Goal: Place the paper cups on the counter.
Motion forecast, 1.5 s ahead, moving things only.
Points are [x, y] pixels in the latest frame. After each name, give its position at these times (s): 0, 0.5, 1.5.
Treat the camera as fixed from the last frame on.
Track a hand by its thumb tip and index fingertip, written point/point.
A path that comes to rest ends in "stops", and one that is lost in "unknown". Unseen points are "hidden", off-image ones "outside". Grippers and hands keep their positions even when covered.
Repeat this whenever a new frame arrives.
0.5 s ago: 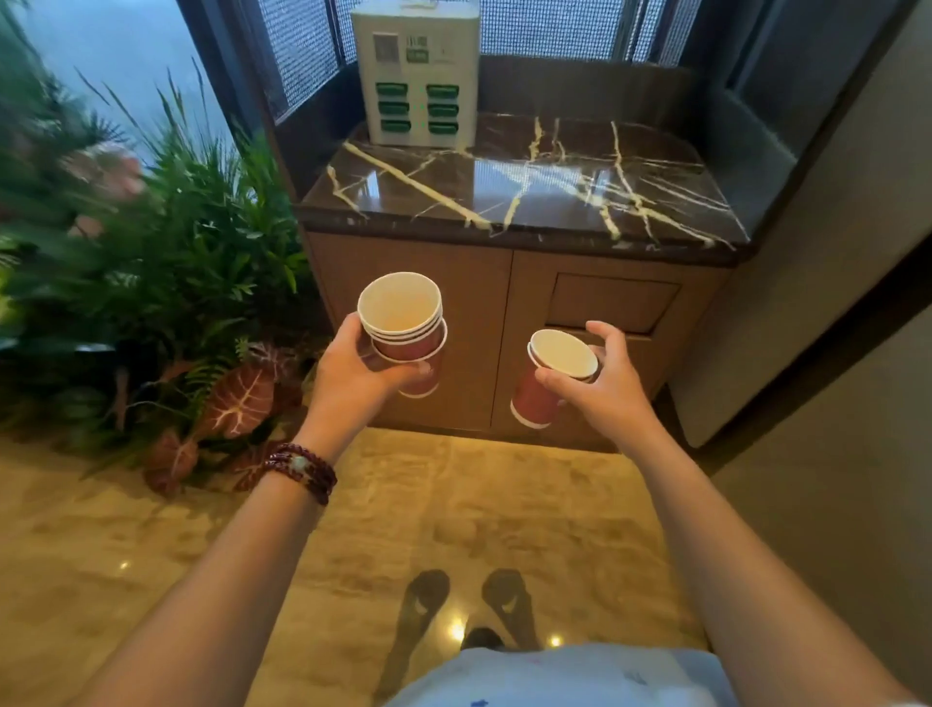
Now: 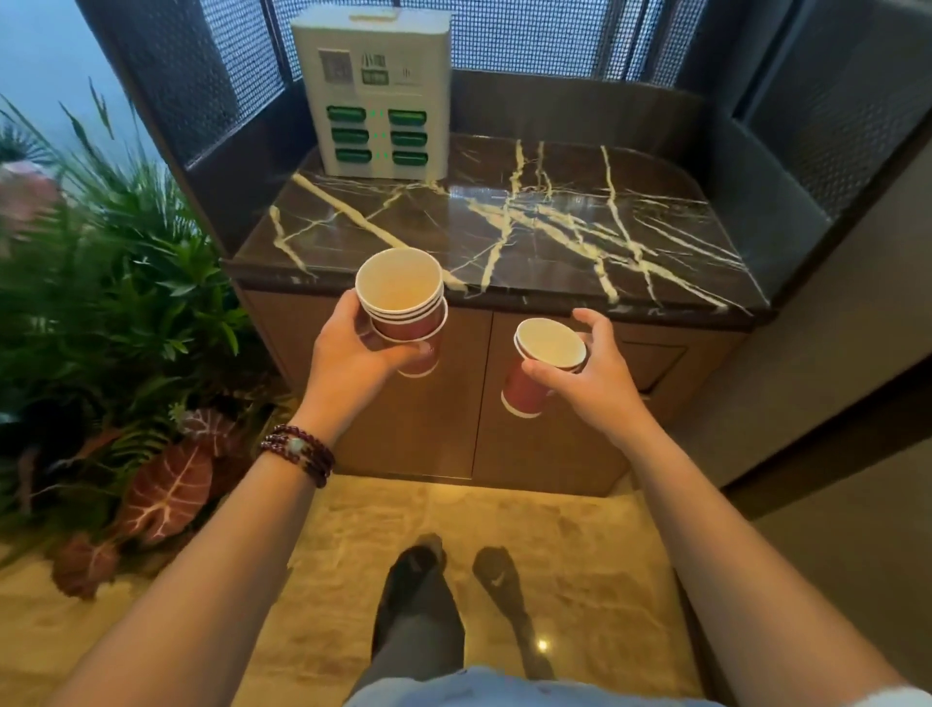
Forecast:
tall stack of red paper cups: [405, 309] [414, 179] [416, 193]
short stack of red paper cups: [542, 364] [524, 220] [519, 211]
left hand: [427, 347]/[385, 280] [427, 209]/[399, 157] [424, 214]/[395, 171]
right hand: [524, 362]/[573, 306] [505, 216]/[553, 174] [500, 218]/[551, 171]

